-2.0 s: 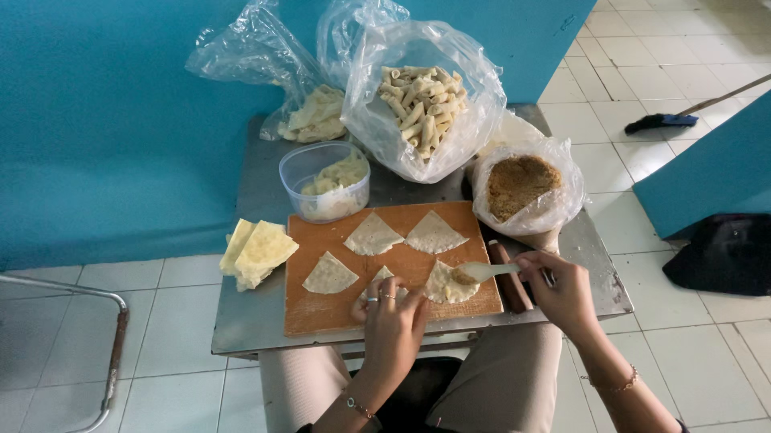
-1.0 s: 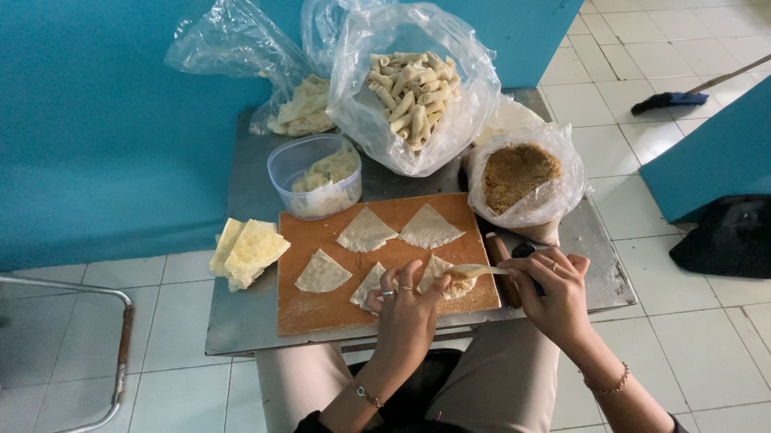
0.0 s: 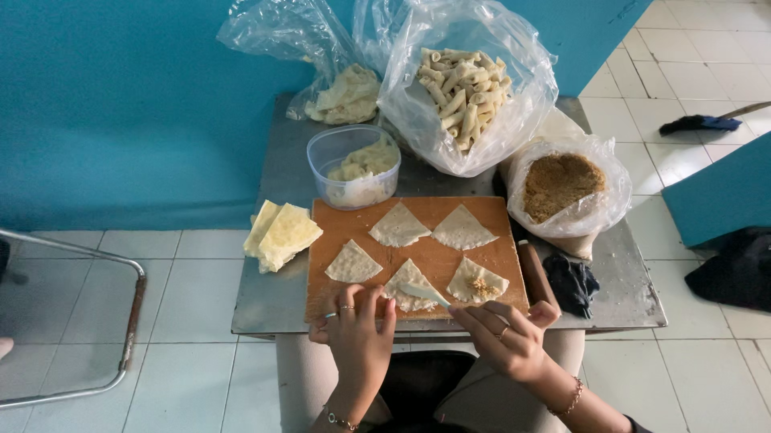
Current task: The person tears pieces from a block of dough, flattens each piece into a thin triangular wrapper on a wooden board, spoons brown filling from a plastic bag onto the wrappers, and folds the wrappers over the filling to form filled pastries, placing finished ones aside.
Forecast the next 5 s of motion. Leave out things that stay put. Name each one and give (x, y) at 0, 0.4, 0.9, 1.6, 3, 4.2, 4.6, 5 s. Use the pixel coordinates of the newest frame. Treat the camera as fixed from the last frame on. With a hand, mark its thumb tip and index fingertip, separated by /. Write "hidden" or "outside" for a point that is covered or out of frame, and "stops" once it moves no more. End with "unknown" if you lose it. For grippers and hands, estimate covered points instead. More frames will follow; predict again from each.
white plastic spoon: (425, 292) (425, 295) (521, 229) (554, 194) stops
triangular dough wrapper: (476, 283) (476, 283) (476, 283) (476, 283) (471, 274) (469, 275) (461, 272) (460, 270)
left hand: (391, 303)/(380, 290) (394, 302)/(385, 291) (418, 310)/(412, 300) (448, 289)/(443, 287) (461, 300)/(475, 282) (458, 288)/(458, 285) (444, 301)/(458, 286) (447, 290)/(454, 286)
right hand: (481, 321)/(458, 306) (472, 328)/(456, 309) (567, 259)/(565, 257) (496, 288)/(504, 284) (493, 307)/(489, 276) (478, 297)/(476, 284) (469, 290)/(464, 282) (466, 285)/(463, 279)

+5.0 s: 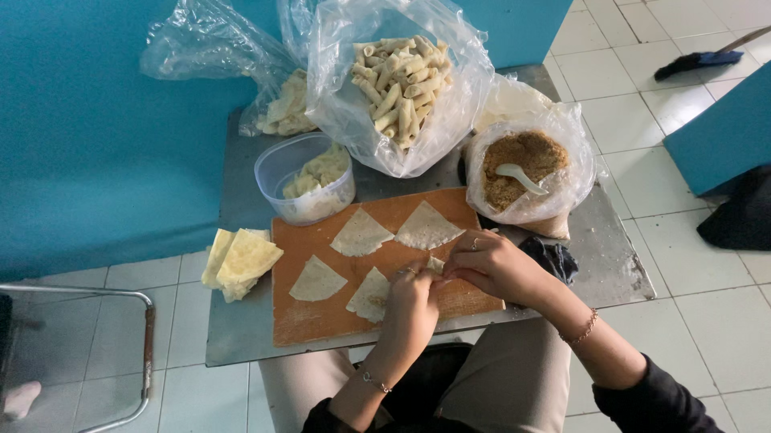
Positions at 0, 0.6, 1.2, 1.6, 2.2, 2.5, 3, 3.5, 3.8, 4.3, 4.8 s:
triangular dough wrapper: (436, 267) (435, 266) (434, 264) (435, 264) (437, 255) (439, 253) (431, 258) (426, 256) (417, 271) (423, 193) (405, 21)
left hand: (435, 284)/(442, 279) (429, 287)/(431, 278) (415, 281)/(424, 259) (434, 274)/(428, 267) (428, 275)/(421, 262) (428, 275)/(422, 264) (408, 281)/(400, 270) (410, 282)/(401, 256) (423, 278)/(416, 263) (401, 264)/(383, 237) (382, 273)/(378, 259)
right hand: (452, 278)/(448, 272) (462, 279)/(442, 268) (457, 282)/(438, 263) (446, 278)/(439, 264) (447, 274)/(428, 257) (445, 275)/(432, 263) (448, 265)/(424, 250) (434, 258)/(423, 249) (431, 272)/(423, 262) (444, 196)/(436, 182) (402, 19)/(415, 18)

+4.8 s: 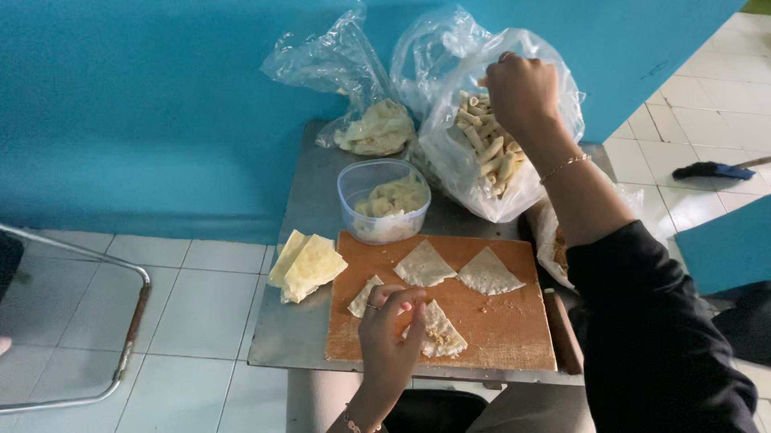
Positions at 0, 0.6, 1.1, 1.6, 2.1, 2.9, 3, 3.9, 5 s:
white plastic spoon: (582, 244) (582, 244) (582, 244) (587, 241) (591, 228) (569, 272) (533, 294) (451, 327) (452, 330)
left hand: (421, 307)/(423, 293) (407, 308)/(409, 298) (409, 340)/(397, 332) (410, 331)/(406, 323) (411, 333)/(406, 315) (408, 328)/(403, 313) (408, 327)/(405, 314) (413, 335)/(416, 322) (414, 335)/(418, 321)
right hand: (483, 79)/(494, 81) (525, 83)/(504, 80) (484, 343)/(484, 332) (599, 255)/(597, 241) (613, 223)/(612, 221) (624, 281)/(614, 274) (584, 297)/(573, 292) (487, 344)/(483, 332) (496, 345)/(490, 336)

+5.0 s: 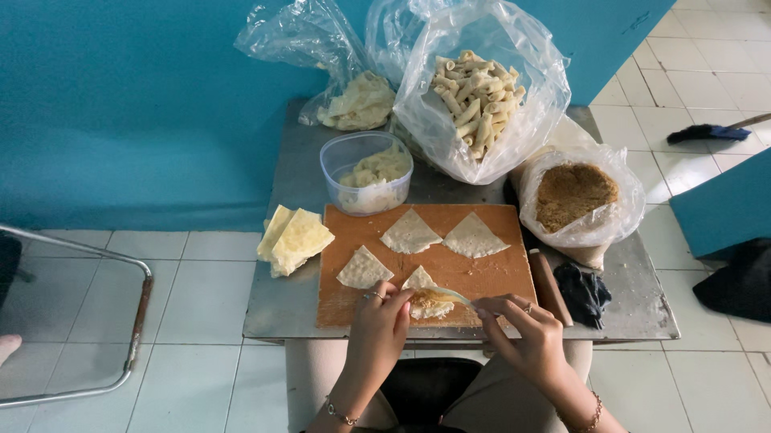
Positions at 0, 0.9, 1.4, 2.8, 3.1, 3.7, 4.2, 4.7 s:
white plastic spoon: (443, 296) (576, 195) stops
triangular dough wrapper: (425, 297) (426, 295) (425, 294) (421, 284) (420, 283) stops
right hand: (488, 309)/(482, 300) (604, 215)/(618, 203) (444, 311)/(456, 298) (424, 316)/(436, 268) (428, 302)/(438, 268) (423, 298)/(429, 292) stops

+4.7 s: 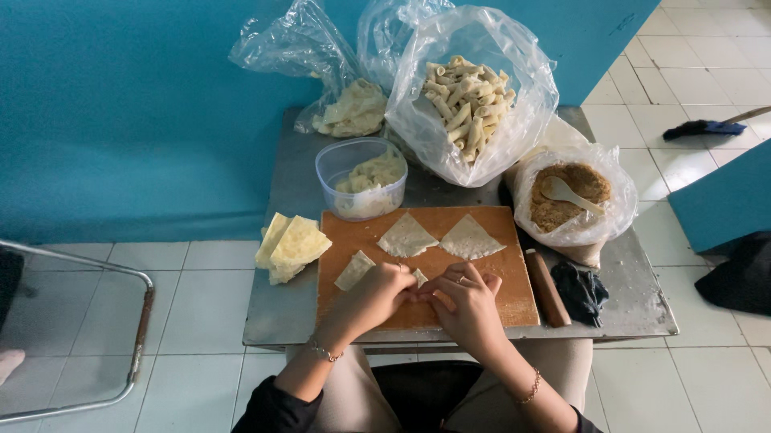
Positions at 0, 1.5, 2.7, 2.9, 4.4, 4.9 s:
triangular dough wrapper: (418, 280) (419, 276) (438, 222) (482, 121) hidden hidden
triangular dough wrapper: (355, 272) (355, 272) (355, 272) (366, 274) (426, 290) (417, 291)
left hand: (409, 294)/(413, 293) (412, 283)/(411, 277) (352, 281)/(343, 278) (354, 277)/(351, 272) (408, 291)/(404, 272) (399, 291)/(393, 271)
right hand: (427, 302)/(425, 294) (436, 295)/(421, 276) (450, 234)/(450, 217) (487, 130)/(493, 116) (584, 190)/(577, 185) (625, 200)/(624, 191)

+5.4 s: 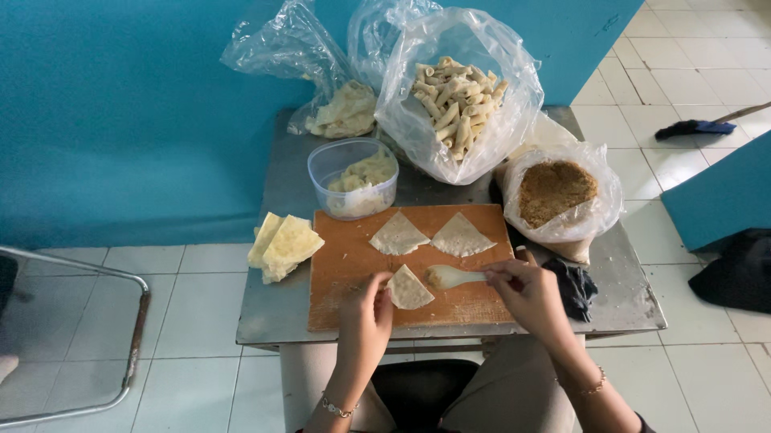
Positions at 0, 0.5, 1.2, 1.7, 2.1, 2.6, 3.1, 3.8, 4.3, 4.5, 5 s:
white plastic spoon: (458, 277) (433, 284) (430, 286) (451, 274) (485, 236) (477, 240) (479, 238) (476, 242) (549, 196) stops
left hand: (389, 293)/(391, 277) (393, 305)/(403, 283) (395, 309)/(410, 289) (396, 299)/(397, 284) (395, 303)/(396, 292) (391, 304)/(396, 290) (389, 303)/(392, 288) (389, 300)/(394, 286) (393, 296)/(386, 274) (393, 298)/(388, 274) (397, 294)/(394, 270)
right hand: (490, 273)/(488, 266) (468, 292)/(456, 277) (472, 297)/(458, 281) (491, 275)/(481, 266) (525, 248)/(516, 236) (520, 266)/(501, 246) (525, 268)/(504, 250) (513, 273)/(497, 256) (588, 212)/(589, 209) (454, 298)/(462, 282) (425, 302)/(430, 299)

